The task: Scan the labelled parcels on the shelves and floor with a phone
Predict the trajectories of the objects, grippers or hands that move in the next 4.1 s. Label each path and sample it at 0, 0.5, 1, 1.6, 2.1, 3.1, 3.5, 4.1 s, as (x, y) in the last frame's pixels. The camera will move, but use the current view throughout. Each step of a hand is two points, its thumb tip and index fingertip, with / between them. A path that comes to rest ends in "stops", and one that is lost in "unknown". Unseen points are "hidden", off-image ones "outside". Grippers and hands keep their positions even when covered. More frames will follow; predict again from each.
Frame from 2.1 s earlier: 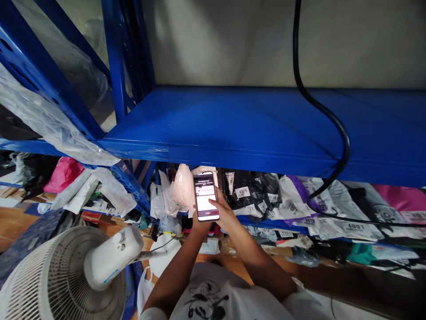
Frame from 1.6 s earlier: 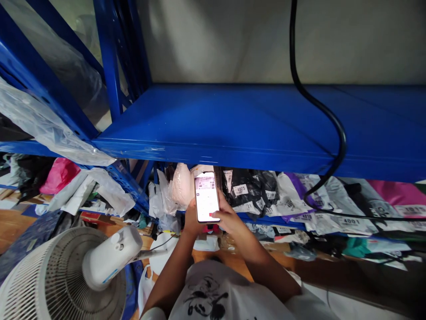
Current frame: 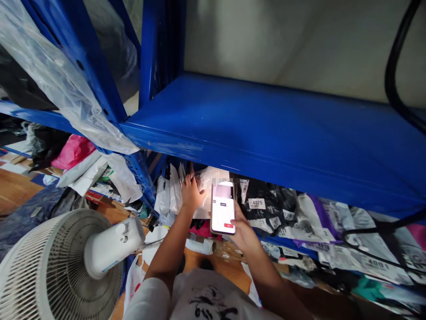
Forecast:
smartphone: (223, 207) (194, 193) (195, 193) (194, 192) (202, 198) (223, 202) (224, 198) (224, 199)
left hand: (202, 190)/(195, 177) (191, 189)/(187, 181) (193, 190)/(186, 180) (194, 190)/(185, 180) (194, 191)/(190, 179) (192, 188)/(193, 181) (195, 192)/(194, 184) (198, 194)/(200, 194)
right hand: (229, 221)/(227, 196) (196, 197)/(198, 184) (196, 196)/(199, 184) (196, 195)/(200, 183) (207, 217)/(208, 188) (228, 210)/(227, 193) (226, 203)/(230, 190) (224, 204)/(230, 190)

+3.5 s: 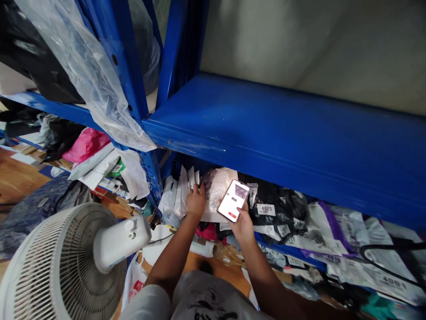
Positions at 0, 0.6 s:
left hand: (203, 193)/(202, 184) (205, 195)/(207, 195)

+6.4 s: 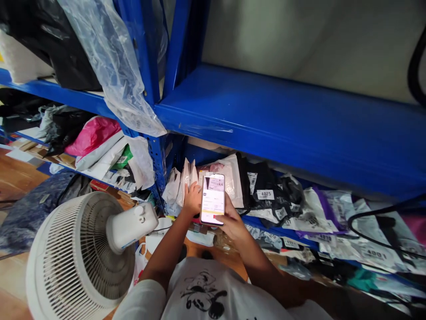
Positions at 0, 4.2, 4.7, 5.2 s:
smartphone: (213, 199) (192, 193) (191, 196) (221, 202)
right hand: (215, 216)/(219, 189) (191, 200)/(198, 185) (194, 211)/(196, 186) (221, 217)/(225, 194)

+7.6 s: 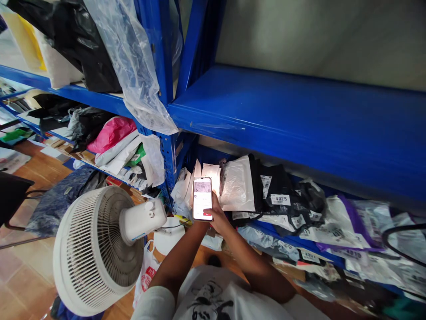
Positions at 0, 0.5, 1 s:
smartphone: (202, 199) (202, 199) (221, 207)
right hand: (203, 211)/(208, 190) (205, 214)/(208, 190) (224, 224)/(225, 198)

